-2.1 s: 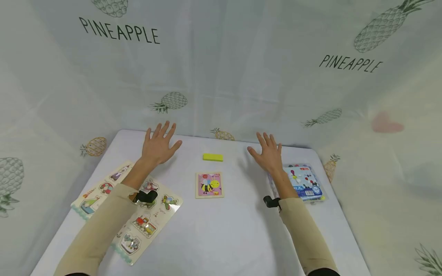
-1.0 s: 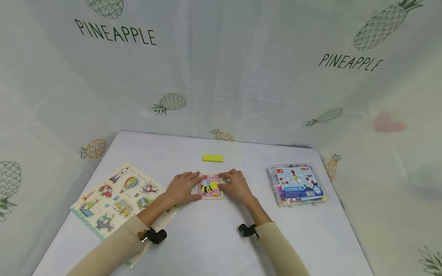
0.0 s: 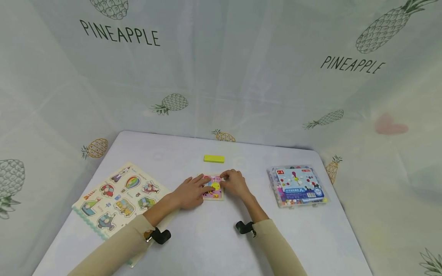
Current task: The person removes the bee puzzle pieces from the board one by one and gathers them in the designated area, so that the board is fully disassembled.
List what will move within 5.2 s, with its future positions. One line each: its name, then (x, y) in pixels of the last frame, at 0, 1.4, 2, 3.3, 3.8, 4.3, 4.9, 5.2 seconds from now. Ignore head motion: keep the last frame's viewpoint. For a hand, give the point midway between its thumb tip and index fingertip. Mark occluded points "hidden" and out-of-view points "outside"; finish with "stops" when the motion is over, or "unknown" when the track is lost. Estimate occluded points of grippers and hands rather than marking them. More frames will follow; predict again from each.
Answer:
pink corner puzzle piece with logo: (218, 179) (218, 179) (218, 180) (217, 179) (228, 176) (245, 179) stops
right hand: (221, 183) (221, 182) (223, 181) (221, 180) (232, 175) (248, 177) stops

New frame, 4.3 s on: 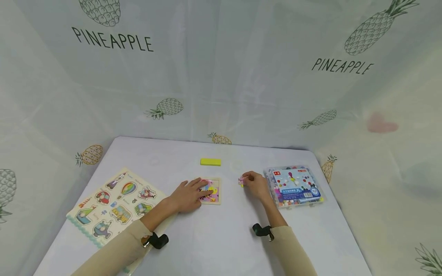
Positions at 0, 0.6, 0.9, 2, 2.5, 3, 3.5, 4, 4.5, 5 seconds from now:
right hand: (245, 179) (247, 181) (248, 181) (248, 182) (248, 181) (232, 182) (215, 187) stops

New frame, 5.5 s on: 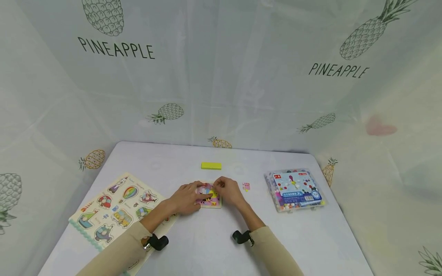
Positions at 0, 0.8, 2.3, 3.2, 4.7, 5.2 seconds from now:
pink edge puzzle piece: (209, 186) (234, 184) (236, 186) hidden (237, 186) (237, 186)
right hand: (214, 188) (239, 185) (243, 189) (221, 191) (206, 193) (205, 192)

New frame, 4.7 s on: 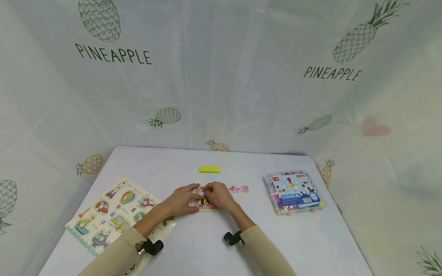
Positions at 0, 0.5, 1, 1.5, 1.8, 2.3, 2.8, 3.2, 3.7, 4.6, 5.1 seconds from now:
pink corner puzzle piece: (200, 190) (199, 190) (199, 190) (199, 190) (199, 190) (199, 190) (199, 190) (199, 189) (213, 184) (225, 187) (225, 189)
right hand: (204, 196) (203, 196) (202, 195) (202, 195) (202, 194) (202, 195) (201, 194) (201, 193) (215, 186) (228, 188) (228, 189)

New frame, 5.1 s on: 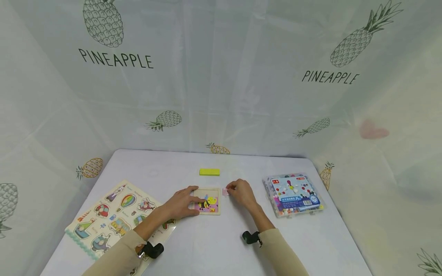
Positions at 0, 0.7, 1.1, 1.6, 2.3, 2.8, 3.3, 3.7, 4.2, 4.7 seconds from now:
right hand: (228, 192) (228, 192) (228, 193) (227, 192) (216, 204) (216, 203) (216, 203) (216, 201) (215, 202) (223, 198)

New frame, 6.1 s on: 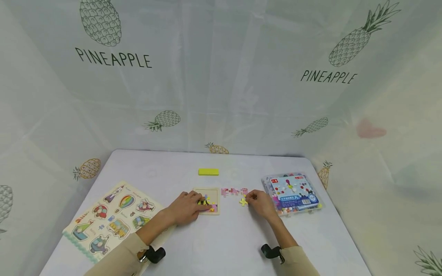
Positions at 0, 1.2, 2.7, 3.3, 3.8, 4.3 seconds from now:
right hand: (248, 201) (222, 200) (207, 201) stops

